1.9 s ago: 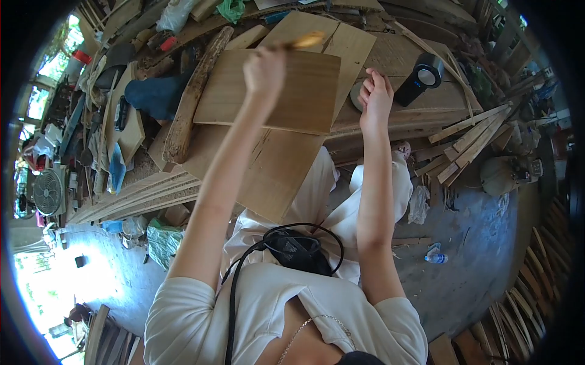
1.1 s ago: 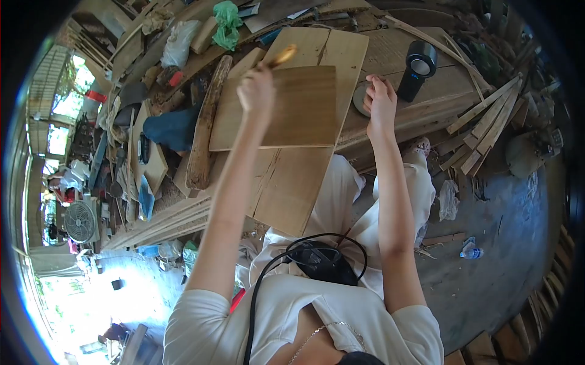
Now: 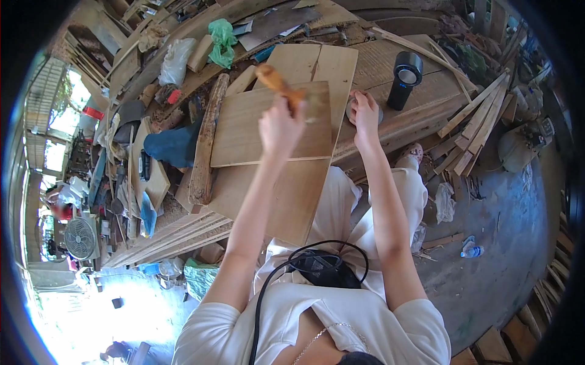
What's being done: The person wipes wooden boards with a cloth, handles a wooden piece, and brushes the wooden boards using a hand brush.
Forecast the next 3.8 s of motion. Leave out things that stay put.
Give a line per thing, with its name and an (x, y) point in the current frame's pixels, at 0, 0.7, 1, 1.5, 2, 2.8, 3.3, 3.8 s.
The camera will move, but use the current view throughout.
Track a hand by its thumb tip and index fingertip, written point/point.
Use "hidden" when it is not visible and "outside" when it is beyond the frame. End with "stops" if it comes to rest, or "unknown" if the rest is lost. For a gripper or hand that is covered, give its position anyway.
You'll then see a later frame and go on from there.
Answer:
paintbrush with orange wooden handle: (291, 94) (313, 101) (213, 119) (243, 119) (335, 132) (289, 133) (295, 137) (195, 148)
left hand: (304, 104)/(288, 106) (320, 114)/(306, 114) (222, 129)/(210, 124) (257, 127)/(245, 129) (336, 142)/(326, 135) (307, 138)/(294, 139) (293, 147)/(282, 142) (203, 152)/(193, 151)
right hand: (356, 92)/(350, 94) (354, 92)/(348, 94) (350, 91)/(344, 93) (358, 92)/(351, 93) (357, 93)/(350, 93) (349, 90)/(342, 90) (339, 93)/(333, 95) (358, 137)/(357, 137)

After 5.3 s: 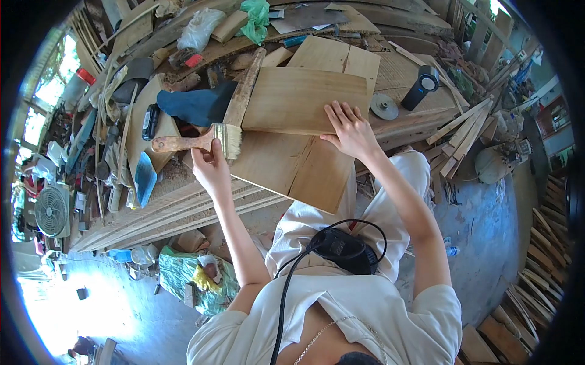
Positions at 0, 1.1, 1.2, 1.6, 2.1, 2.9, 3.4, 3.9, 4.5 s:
paintbrush with orange wooden handle: (201, 142) (229, 139) (215, 139) (189, 93) (241, 34) (377, 50) (271, 10) (271, 25) (346, 38)
thick rectangular wooden board: (303, 101) (321, 122) (322, 127) (310, 120) (320, 97) (320, 81) (318, 83) (319, 83) (314, 84)
left hand: (216, 139)/(209, 144) (233, 138)/(229, 137) (216, 133)/(212, 130) (201, 87)/(189, 90) (265, 43)/(248, 57) (376, 59)/(368, 61) (277, 19)/(262, 24) (288, 28)/(271, 40) (362, 49)/(344, 53)
right hand: (323, 136)/(331, 106) (355, 163)/(380, 135) (363, 158)/(384, 137) (367, 146)/(383, 125) (365, 112)/(382, 95) (371, 89)/(385, 84) (368, 91)/(383, 88) (369, 96)/(386, 93) (364, 105)/(379, 94)

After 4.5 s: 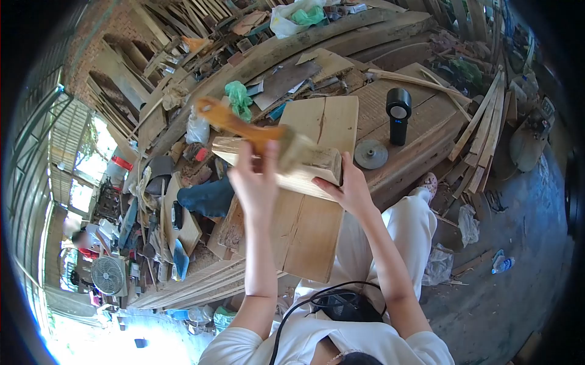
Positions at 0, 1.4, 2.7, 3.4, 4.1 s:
paintbrush with orange wooden handle: (256, 136) (238, 125) (272, 140) (242, 132) (280, 148)
left hand: (272, 141)/(264, 150) (257, 136)/(249, 147) (292, 158)/(279, 159) (264, 147)/(254, 155) (299, 167)/(289, 169)

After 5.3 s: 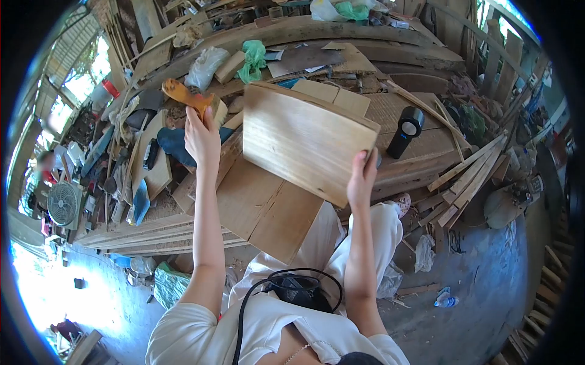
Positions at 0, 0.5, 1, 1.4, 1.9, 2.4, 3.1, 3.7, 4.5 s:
paintbrush with orange wooden handle: (197, 101) (196, 143) (288, 104) (310, 118) (371, 152) (347, 136) (353, 140) (327, 118) (358, 150)
thick rectangular wooden board: (307, 142) (320, 161) (318, 167) (309, 164) (304, 159) stops
left hand: (209, 108)/(195, 109) (208, 144)/(202, 151) (289, 114)/(281, 110) (312, 130)/(304, 130) (367, 169)/(358, 164) (338, 141)/(341, 130) (344, 147)/(349, 135) (321, 124)/(320, 117) (351, 155)/(351, 152)
right hand: (361, 149)/(361, 146) (375, 162)/(371, 167) (370, 167)/(368, 173) (373, 170)/(356, 170) (379, 176)/(358, 170) (377, 174)/(351, 172) (376, 171)/(354, 169) (375, 169)/(345, 169) (374, 175)/(364, 164)

